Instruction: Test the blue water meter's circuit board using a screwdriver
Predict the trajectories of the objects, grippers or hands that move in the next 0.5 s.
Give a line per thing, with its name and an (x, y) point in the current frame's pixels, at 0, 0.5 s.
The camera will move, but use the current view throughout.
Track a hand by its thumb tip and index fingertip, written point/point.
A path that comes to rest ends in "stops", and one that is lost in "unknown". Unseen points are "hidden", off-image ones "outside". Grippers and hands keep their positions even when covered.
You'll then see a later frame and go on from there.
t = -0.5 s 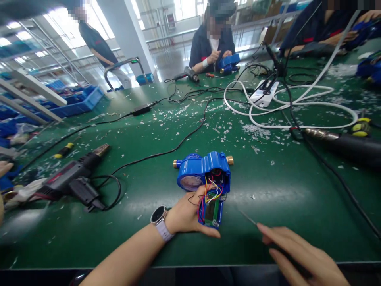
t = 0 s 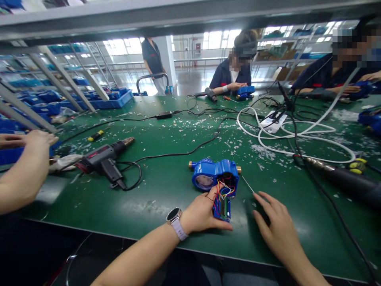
green-handled screwdriver: (254, 194) (263, 210)
left hand: (233, 234)/(224, 183) (217, 245)/(202, 201)
right hand: (257, 210)/(254, 196) (244, 259)/(235, 237)

